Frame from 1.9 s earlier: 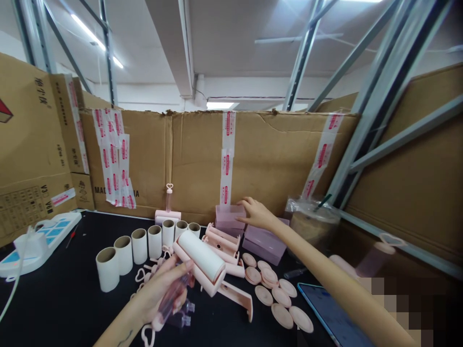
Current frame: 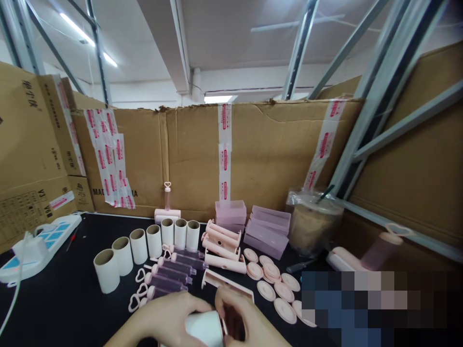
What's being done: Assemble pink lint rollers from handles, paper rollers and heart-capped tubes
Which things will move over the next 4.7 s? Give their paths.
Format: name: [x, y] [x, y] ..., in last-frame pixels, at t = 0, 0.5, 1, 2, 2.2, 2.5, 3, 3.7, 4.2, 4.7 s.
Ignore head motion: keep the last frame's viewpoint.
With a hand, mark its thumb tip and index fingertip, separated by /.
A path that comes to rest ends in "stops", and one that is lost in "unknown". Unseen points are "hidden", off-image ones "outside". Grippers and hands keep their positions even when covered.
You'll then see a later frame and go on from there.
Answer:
white paper roll: [203, 329] [201, 324] [197, 323] [168, 267] [166, 264] [168, 265] [176, 265] [205, 292] [191, 274] [190, 258]
pink roller frame: [200, 335] outside outside [230, 273] [229, 293] [223, 313] stops
purple heart-capped tube: hidden hidden hidden [240, 321] [245, 338] outside stops
round pink end cap: hidden hidden hidden [172, 236] [171, 236] [170, 236] [180, 241] [220, 293] [248, 265] [253, 268]
left hand: outside/[215, 327] outside/[213, 319] outside/[211, 316] [177, 245]/[174, 234] [172, 245]/[170, 238] [173, 250]/[171, 237] [183, 260]/[178, 242] [199, 296]/[218, 281] [193, 280]/[193, 254] [180, 261]/[176, 248]
right hand: [232, 342]/[225, 320] [229, 334]/[224, 321] [224, 333]/[221, 328] [253, 265]/[246, 259] [250, 275]/[244, 272] [248, 298]/[246, 312] [249, 296]/[239, 298] [230, 305]/[216, 279] [255, 269]/[246, 264] [253, 266]/[250, 265]

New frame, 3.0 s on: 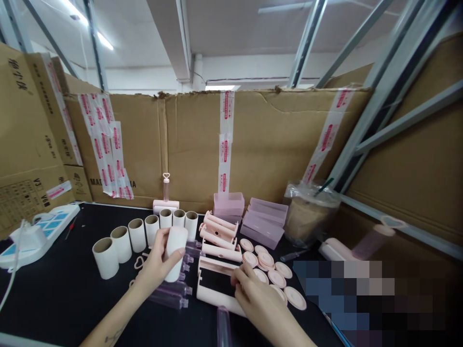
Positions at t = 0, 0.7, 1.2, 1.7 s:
white paper roll: [174, 253] [202, 278] [189, 261] [188, 247]
round pink end cap: [179, 230] [218, 279] [245, 253] [250, 257]
left hand: [182, 248]/[177, 231] [197, 281]/[216, 268] [191, 267]/[192, 243] [179, 248]/[175, 237]
right hand: [245, 282]/[235, 284] [227, 290]/[214, 266] [252, 257]/[243, 252] [250, 254]/[246, 253]

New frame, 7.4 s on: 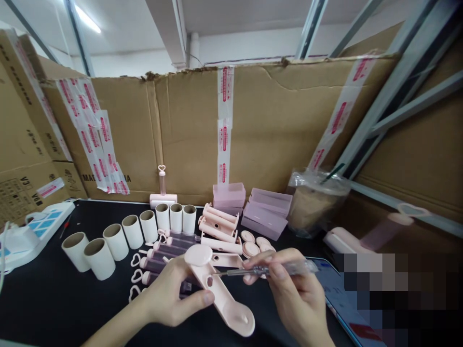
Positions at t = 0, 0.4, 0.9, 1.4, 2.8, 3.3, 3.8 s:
pink roller frame: [219, 292] [219, 288] [214, 281] [215, 284] [221, 266] [221, 266] [225, 263]
purple heart-capped tube: [187, 286] [184, 285] [181, 283] [181, 284] [168, 319] [164, 323] [162, 326]
thin clear-handled screwdriver: [275, 269] [273, 266] [255, 258] [265, 263] hidden hidden hidden
left hand: [211, 294]/[214, 280] [204, 286]/[211, 271] [205, 278]/[208, 267] [205, 281]/[208, 273] [172, 320]/[188, 303] [172, 324]/[181, 302] [156, 330]/[178, 301]
right hand: [274, 264]/[268, 266] [273, 260]/[268, 262] [261, 250]/[258, 256] [267, 258]/[262, 260] [295, 240]/[286, 234] [285, 242]/[280, 246] [217, 248]/[231, 260]

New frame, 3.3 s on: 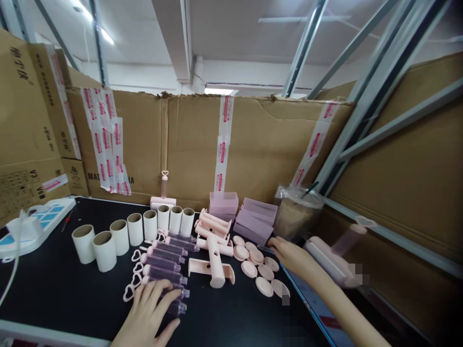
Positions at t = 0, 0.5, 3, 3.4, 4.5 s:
pink roller frame with heart-capped handle: [163, 200] [163, 200] [166, 186] [194, 215] [176, 242]
translucent purple roller cover: [163, 206] [163, 206] [165, 193] [193, 200] [267, 214]
left hand: [170, 311]/[180, 292] [157, 314]/[178, 289] [169, 308]/[169, 271] [182, 210]/[207, 216] [173, 231]/[176, 236]
right hand: [270, 244]/[266, 248] [213, 246]/[224, 257] [166, 178]/[168, 172] [201, 251]/[189, 247] [279, 203]/[268, 185]

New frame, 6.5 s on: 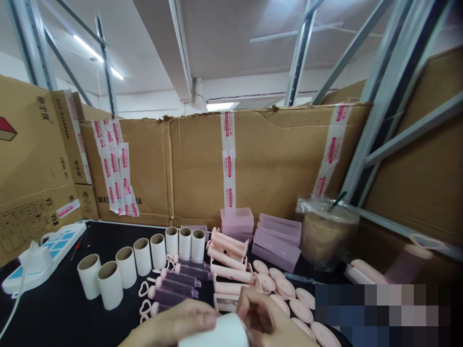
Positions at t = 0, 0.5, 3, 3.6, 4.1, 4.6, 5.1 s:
white paper roll: [215, 334] [217, 341] hidden [208, 318] [201, 302] [214, 271] [228, 292]
pink roller frame with heart-capped handle: hidden hidden hidden [229, 340] [207, 327] [223, 299] [230, 308]
round pink end cap: hidden hidden hidden hidden hidden [230, 271] [250, 291]
left hand: [214, 320]/[223, 317] outside/[223, 332] unknown
right hand: [243, 333]/[243, 318] outside/[241, 333] unknown

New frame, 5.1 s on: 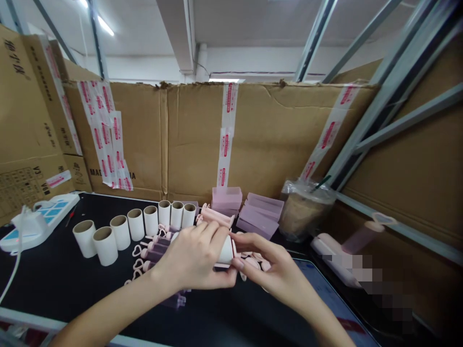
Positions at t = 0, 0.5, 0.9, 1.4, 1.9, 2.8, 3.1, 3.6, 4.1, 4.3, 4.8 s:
white paper roll: [213, 251] [203, 238] [205, 240] [205, 244] [213, 236] [177, 234] [184, 238] [193, 243] [198, 249] [197, 254] [190, 236]
pink roller frame with heart-capped handle: [215, 263] [221, 270] [223, 270] [218, 270] [213, 262] [240, 299] [228, 300] [223, 286] stops
round pink end cap: [233, 250] hidden hidden hidden [223, 238] [184, 215] [199, 235] [207, 246] [216, 255] [215, 259] [253, 246]
left hand: [229, 265]/[227, 239] [228, 261]/[226, 235] [231, 259]/[226, 231] [224, 258]/[223, 237] [230, 245]/[231, 226] [186, 233]/[182, 211] [191, 247]/[197, 224] [194, 248]/[205, 236] [200, 256]/[214, 249] [201, 260]/[214, 254] [194, 244]/[196, 221]
right hand: [232, 258]/[226, 237] [235, 252]/[231, 240] [238, 253]/[230, 242] [229, 248]/[223, 239] [232, 233]/[232, 229] [246, 267]/[251, 264] [243, 271]/[242, 272] [224, 251]/[222, 243] [221, 266]/[217, 249] [222, 269]/[217, 259] [250, 243]/[254, 244]

